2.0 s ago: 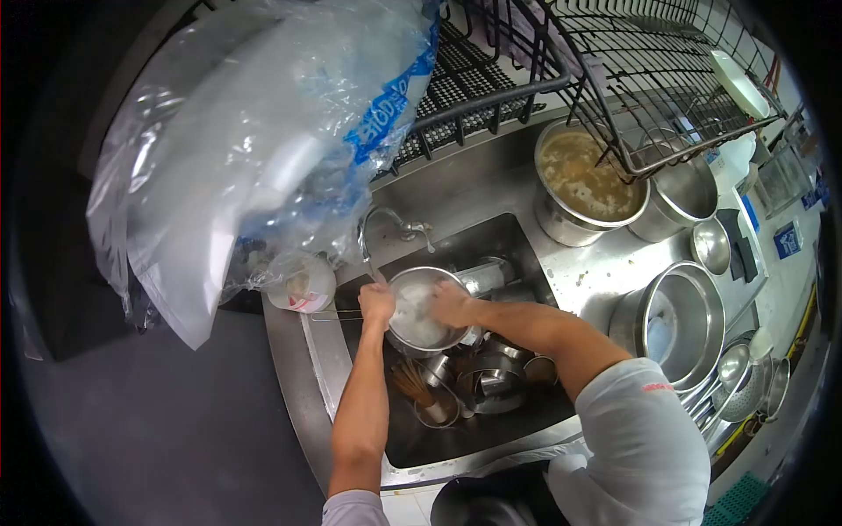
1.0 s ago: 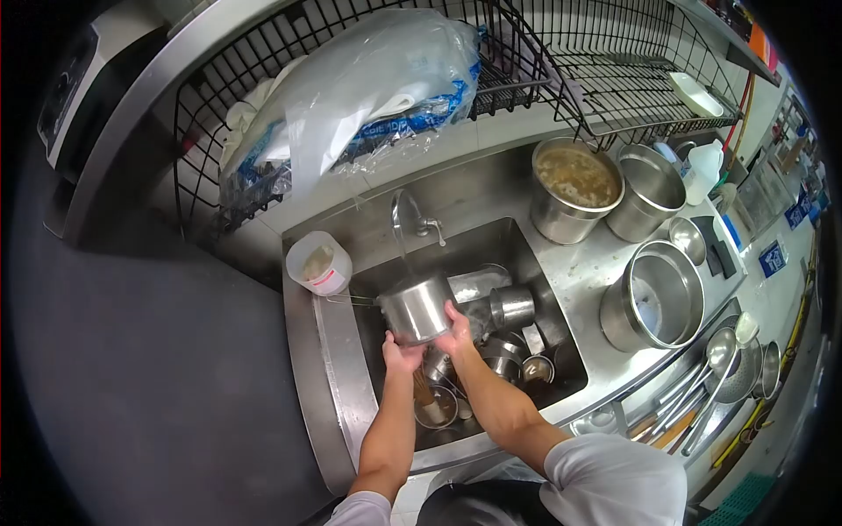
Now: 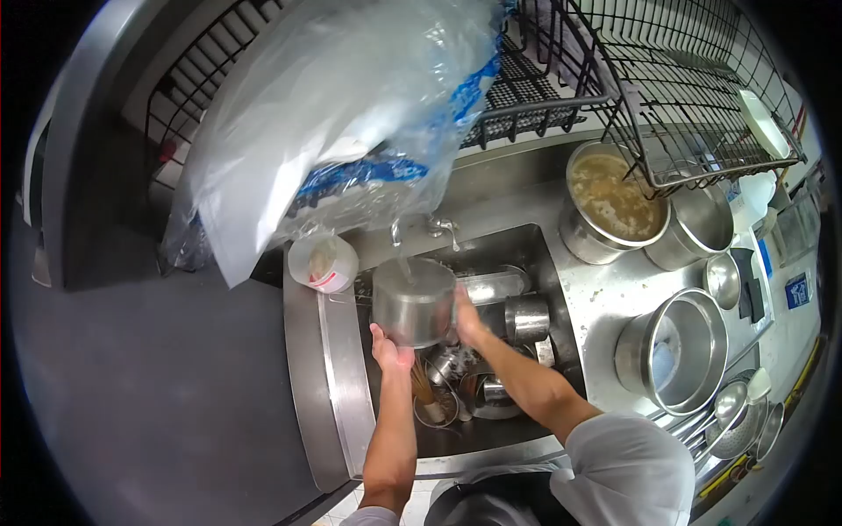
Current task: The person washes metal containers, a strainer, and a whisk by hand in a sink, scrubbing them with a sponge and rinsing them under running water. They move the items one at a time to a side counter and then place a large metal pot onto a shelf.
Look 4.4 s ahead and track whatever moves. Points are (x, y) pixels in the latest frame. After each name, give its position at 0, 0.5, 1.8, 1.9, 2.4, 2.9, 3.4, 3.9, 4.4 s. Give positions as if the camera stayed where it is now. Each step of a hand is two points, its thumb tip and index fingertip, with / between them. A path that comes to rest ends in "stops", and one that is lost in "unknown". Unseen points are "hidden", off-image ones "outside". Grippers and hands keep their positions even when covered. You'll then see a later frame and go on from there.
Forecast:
large steel pot: (413, 302) (417, 315) (406, 306) (397, 311) (399, 298) (444, 330) (617, 359) hidden hidden
left hand: (371, 322)/(383, 313) (394, 317)/(392, 306) (447, 328)/(441, 325) (437, 340)/(434, 331) (374, 316)/(370, 308) (467, 337)/(469, 332) (631, 385)/(636, 370) unknown
right hand: (458, 287)/(456, 283) (409, 276)/(408, 277) (431, 293)/(456, 280) (430, 295)/(444, 283) (404, 264)/(416, 255) (455, 401)/(450, 392) (617, 494)/(635, 493) outside unknown

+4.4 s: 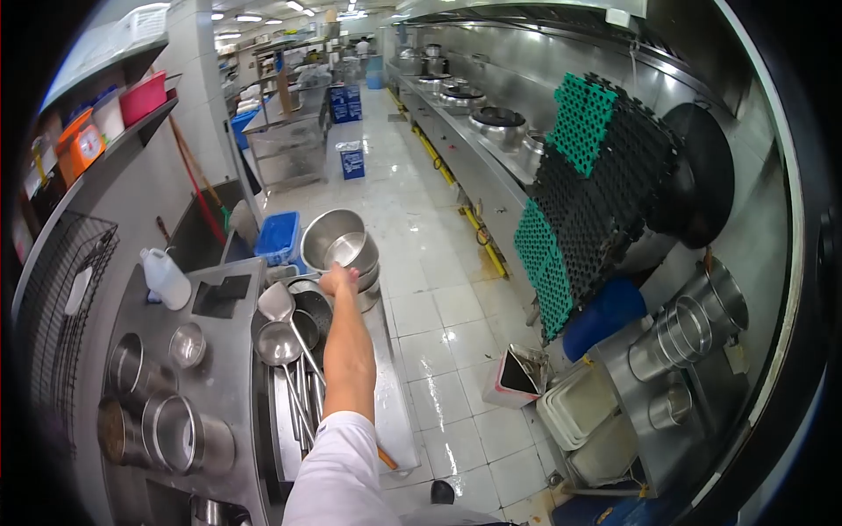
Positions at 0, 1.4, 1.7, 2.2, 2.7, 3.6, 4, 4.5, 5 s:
large steel pot: hidden (340, 252) (340, 251) (330, 236) (328, 246) (322, 247) (314, 262) stops
green and blue sponge: (191, 433) (191, 433) (191, 433) (191, 433) (191, 433) (191, 433) (191, 433) (177, 433) (163, 433)
small steel container: (208, 509) (208, 509) (208, 509) (208, 509) (208, 509) (208, 509) (208, 509) (212, 506) outside

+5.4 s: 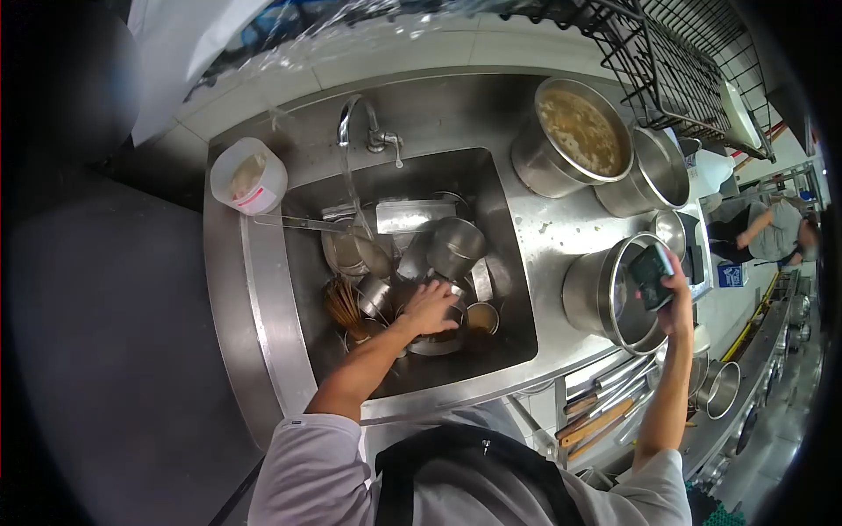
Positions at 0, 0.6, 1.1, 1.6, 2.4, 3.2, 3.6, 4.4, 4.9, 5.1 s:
green and blue sponge: (651, 276) (601, 282) (445, 269) (314, 240) (375, 240) (426, 214) (344, 222) (345, 188) (380, 177) (345, 182)
long-handled mesh strainer: (355, 249) (367, 255) (363, 251) (350, 248) (335, 211) (366, 236) (368, 240) (375, 215) (361, 223) (358, 211)
left hand: (451, 312)/(453, 298) (360, 240)/(348, 239) (368, 280)/(370, 279) (355, 295)/(351, 272) (355, 257)/(354, 257) (358, 269)/(362, 263) (369, 273)/(375, 261) (363, 251)/(366, 233) (348, 258)/(349, 239) (353, 253)/(352, 234)
right hand: (666, 280)/(654, 247) (631, 279)/(597, 245) (450, 270)/(440, 235) (315, 232)/(311, 219) (375, 225)/(387, 220) (409, 220)/(427, 204) (362, 257)/(356, 224) (350, 207)/(341, 197) (384, 203)/(370, 190) (368, 196)/(352, 188)

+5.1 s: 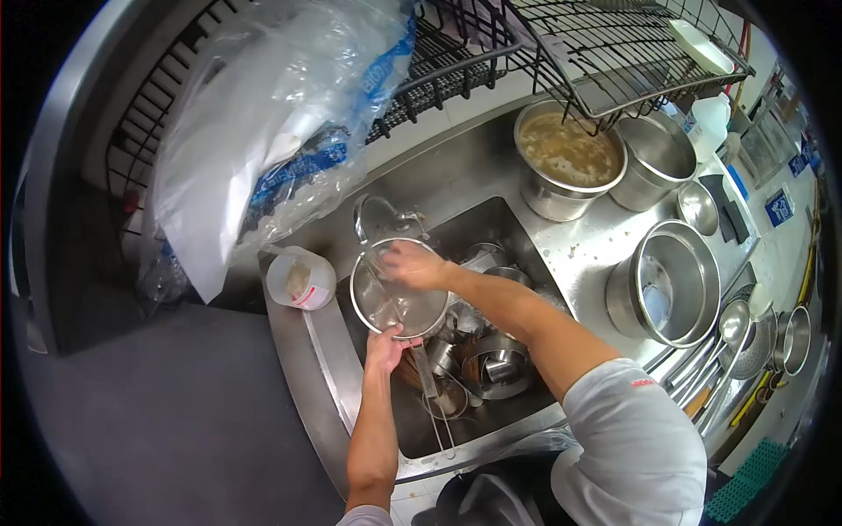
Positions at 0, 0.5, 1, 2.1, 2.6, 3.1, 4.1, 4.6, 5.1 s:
green and blue sponge: (384, 264) (398, 298) (404, 306) (666, 304) stops
long-handled mesh strainer: (400, 288) (384, 277) (402, 294) (405, 278) (398, 333) (384, 293) (731, 343) (778, 364) (759, 350)
left hand: (403, 325)/(399, 309) (389, 313)/(381, 296) (395, 325)/(393, 312) (380, 299)/(380, 288) (399, 357)/(405, 358) (435, 278)/(446, 279) (392, 251)/(395, 257) (479, 339)/(477, 349) (390, 284)/(398, 287)
right hand: (402, 274)/(387, 271) (409, 299)/(404, 284) (418, 310)/(405, 301) (644, 283)/(644, 271) (390, 287)/(390, 278) (474, 355)/(479, 320) (675, 484)/(697, 472) (717, 410)/(727, 404) (729, 364)/(735, 356)

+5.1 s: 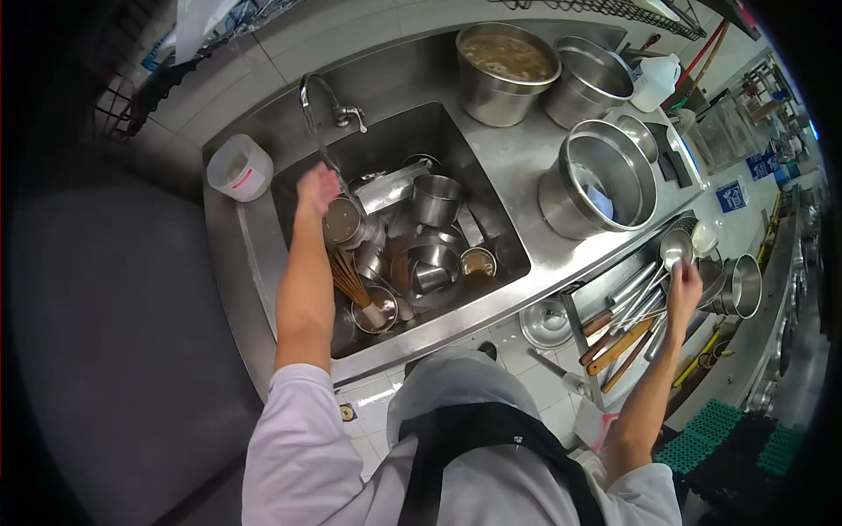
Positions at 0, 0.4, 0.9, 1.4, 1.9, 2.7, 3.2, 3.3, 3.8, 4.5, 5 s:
green and blue sponge: (599, 201) (564, 181) (505, 152) (427, 122) (369, 173) (334, 216) (331, 218) (328, 207) (383, 145) (348, 240) (338, 227)
wide metal ring mold: (429, 262) (421, 249) (366, 180) (354, 171) (329, 152) (354, 168) (353, 172) (352, 176) (346, 178) (352, 171) (345, 169)
left hand: (325, 168)/(332, 172) (430, 252)/(430, 238) (360, 180)/(358, 167) (345, 167)/(342, 151) (304, 177)/(296, 160) (329, 161)/(323, 156) (320, 161)/(320, 162) (326, 156)/(322, 159) (336, 171)/(332, 166) (346, 159)/(342, 147) (319, 163)/(315, 155)
right hand: (674, 265)/(680, 261) (576, 204)/(577, 195) (580, 234)/(580, 215) (436, 134)/(435, 108) (355, 171)/(358, 163) (348, 225)/(336, 199) (330, 231)/(324, 205) (325, 220)/(326, 197) (371, 155)/(375, 141) (359, 248)/(338, 233) (354, 238)/(326, 224)

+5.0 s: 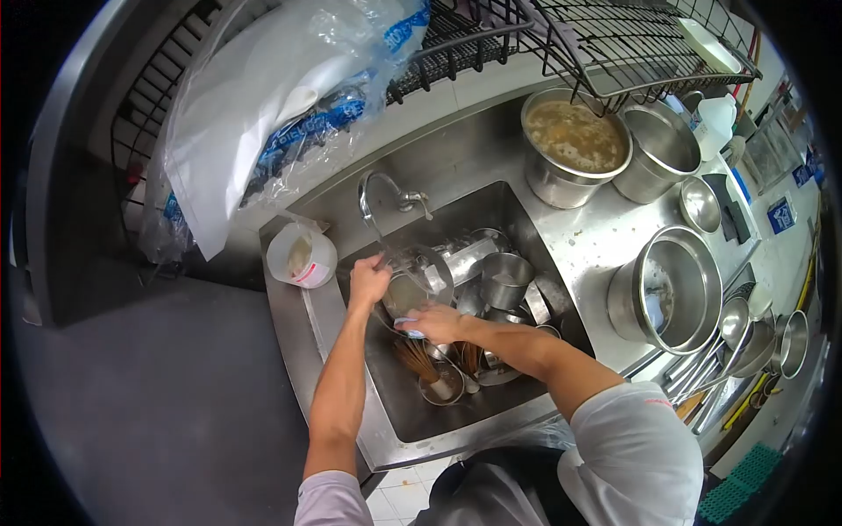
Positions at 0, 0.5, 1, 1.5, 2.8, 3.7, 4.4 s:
green and blue sponge: (409, 327) (416, 286) (414, 302) (444, 283) (450, 293) (441, 321) (671, 285)
wide metal ring mold: (416, 285) (415, 279) (422, 267) (407, 277) (416, 265) (424, 279) (403, 277)
left hand: (386, 264)/(381, 252) (395, 258)/(387, 247) (398, 258)/(385, 244) (381, 254)/(367, 240) (399, 254)/(390, 243) (408, 256)/(406, 244) (425, 292)/(433, 284)
right hand: (425, 337)/(397, 325) (421, 304)/(399, 286) (412, 312)/(399, 298) (447, 289)/(443, 287) (457, 310)/(452, 278) (462, 328)/(441, 315) (674, 312)/(679, 279)

